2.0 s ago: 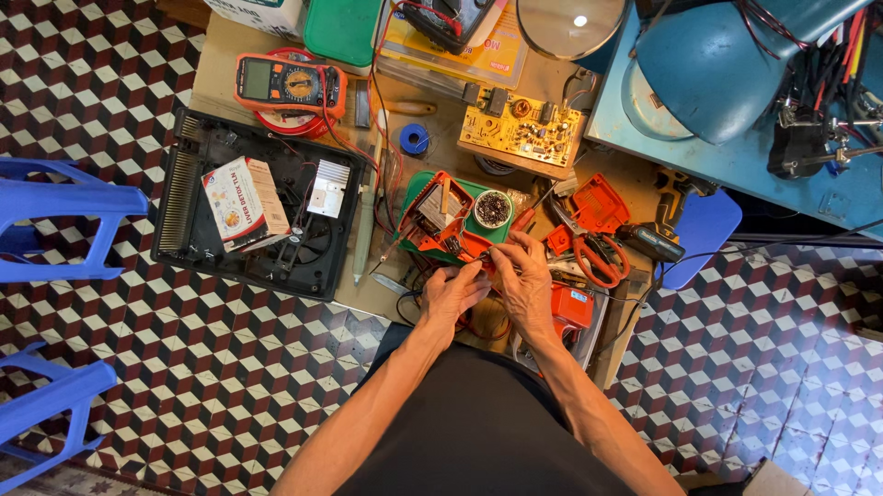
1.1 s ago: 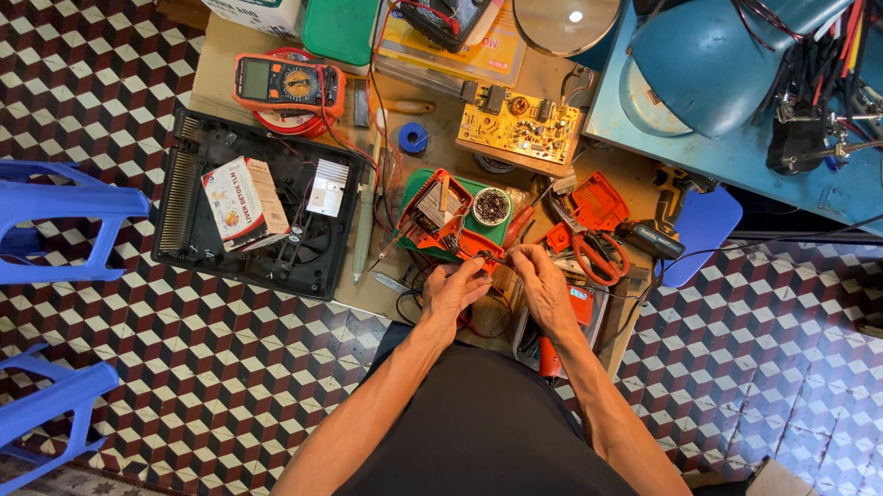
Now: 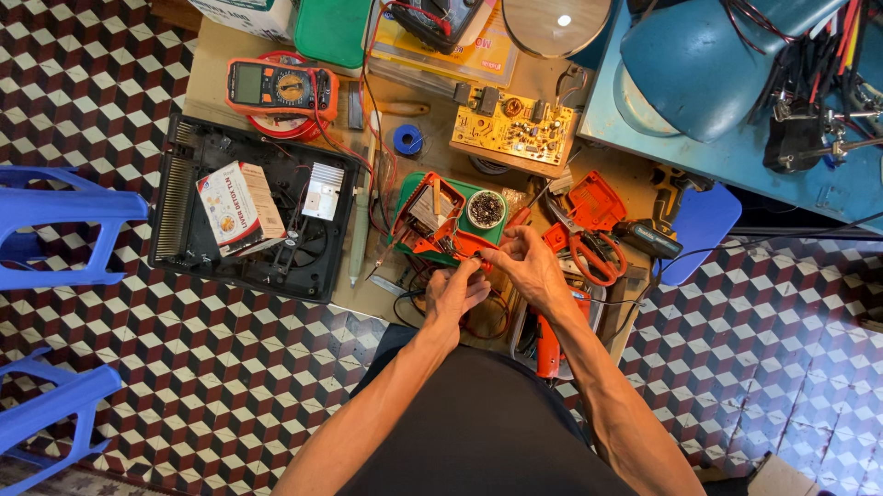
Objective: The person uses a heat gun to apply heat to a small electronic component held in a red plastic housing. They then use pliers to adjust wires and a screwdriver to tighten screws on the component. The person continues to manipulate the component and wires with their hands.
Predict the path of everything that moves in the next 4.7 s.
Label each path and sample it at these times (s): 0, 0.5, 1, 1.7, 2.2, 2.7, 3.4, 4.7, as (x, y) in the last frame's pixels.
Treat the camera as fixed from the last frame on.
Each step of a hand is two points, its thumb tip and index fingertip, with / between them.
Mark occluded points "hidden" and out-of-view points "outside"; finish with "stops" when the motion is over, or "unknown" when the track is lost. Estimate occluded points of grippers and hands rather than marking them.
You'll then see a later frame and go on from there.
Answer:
left hand: (474, 262)/(467, 271) (475, 262)/(468, 271) (473, 271)/(459, 281) (478, 249)/(474, 243) (482, 249)/(485, 241) (485, 252)/(484, 244) (483, 260)/(480, 245) (487, 256)/(490, 233)
right hand: (486, 252)/(506, 234) (486, 249)/(500, 256) (489, 245)/(499, 253) (507, 255)/(506, 251) (506, 258)/(503, 255) (507, 255)/(504, 251) (503, 258)/(501, 256) (505, 256)/(497, 253)

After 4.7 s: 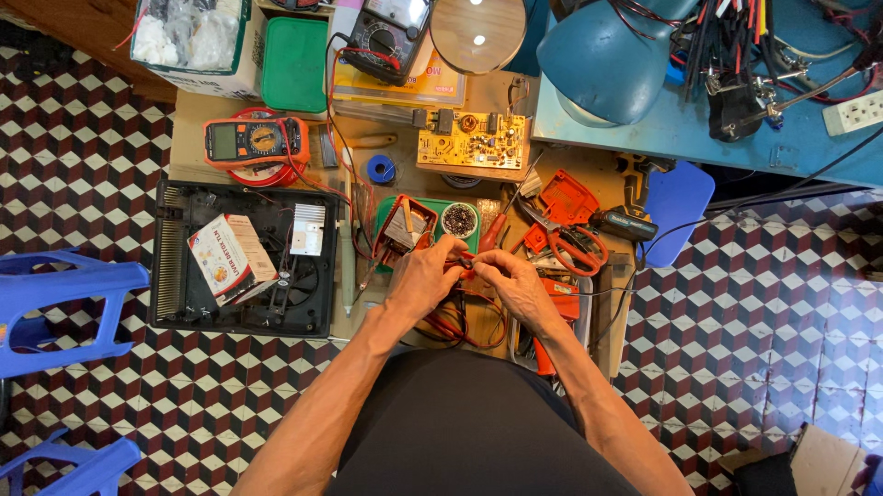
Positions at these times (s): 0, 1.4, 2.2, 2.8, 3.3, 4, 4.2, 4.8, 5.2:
black power cord: (593, 293) (572, 308) (573, 303) (572, 305) (574, 306) (580, 304) stops
left hand: (462, 268)/(461, 246) (459, 274)/(460, 276) (456, 269)/(459, 274) (446, 285)/(448, 289) (450, 276)/(446, 282) stops

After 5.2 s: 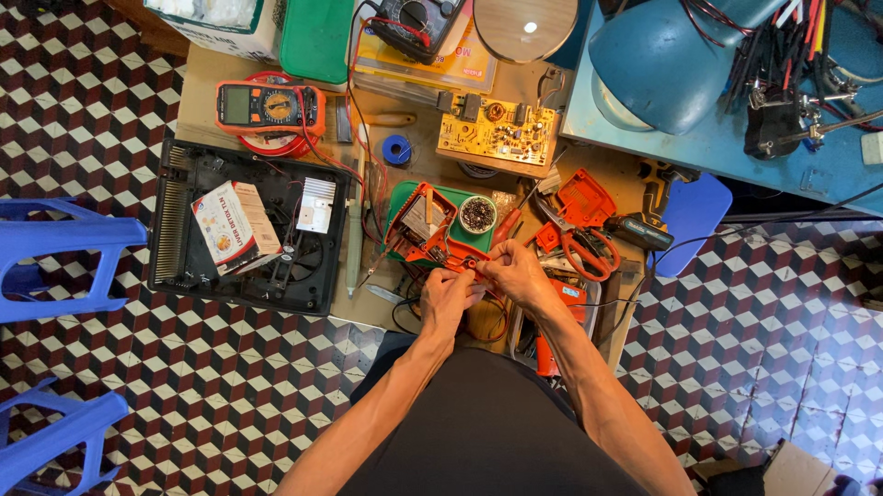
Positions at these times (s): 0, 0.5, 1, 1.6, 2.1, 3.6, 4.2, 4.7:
black power cord: (596, 304) (601, 301) (601, 298) (604, 302) (622, 304) (594, 314) (731, 356) outside
open red soldering gun housing: (426, 230) (427, 229) (426, 229) (432, 228) (440, 227) (470, 236) (444, 206) (464, 257)
left hand: (469, 269)/(462, 273) (470, 257)/(463, 273) (476, 259)/(463, 270) (477, 259)/(466, 269) (479, 259)/(469, 269) (494, 263)/(484, 272) (464, 218)/(449, 226) outside/(780, 473)
right hand: (481, 262)/(490, 260) (497, 272)/(493, 270) (500, 268)/(494, 263) (506, 271)/(495, 261) (508, 270)/(500, 262) (648, 341)/(653, 334) (813, 454)/(793, 454) outside

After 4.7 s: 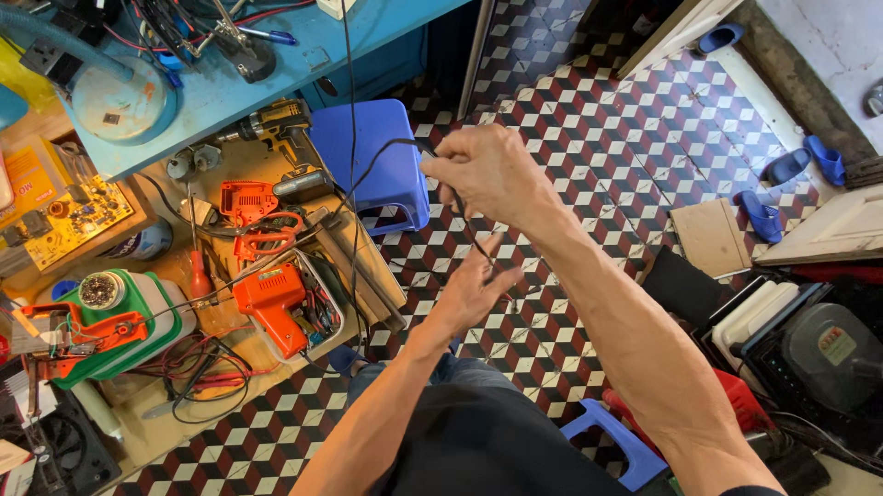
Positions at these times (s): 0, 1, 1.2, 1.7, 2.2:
black power cord: (393, 143) (325, 101) (365, 156) (279, 117) (415, 233)
left hand: (506, 276)/(486, 247) (272, 107)/(302, 87) (311, 150)/(341, 129) (207, 165)/(241, 139) (341, 303)/(359, 311)
right hand: (434, 168)/(441, 181) (437, 258)/(452, 247) (427, 222)/(478, 182) (425, 287)/(435, 300) (501, 229)/(480, 238)

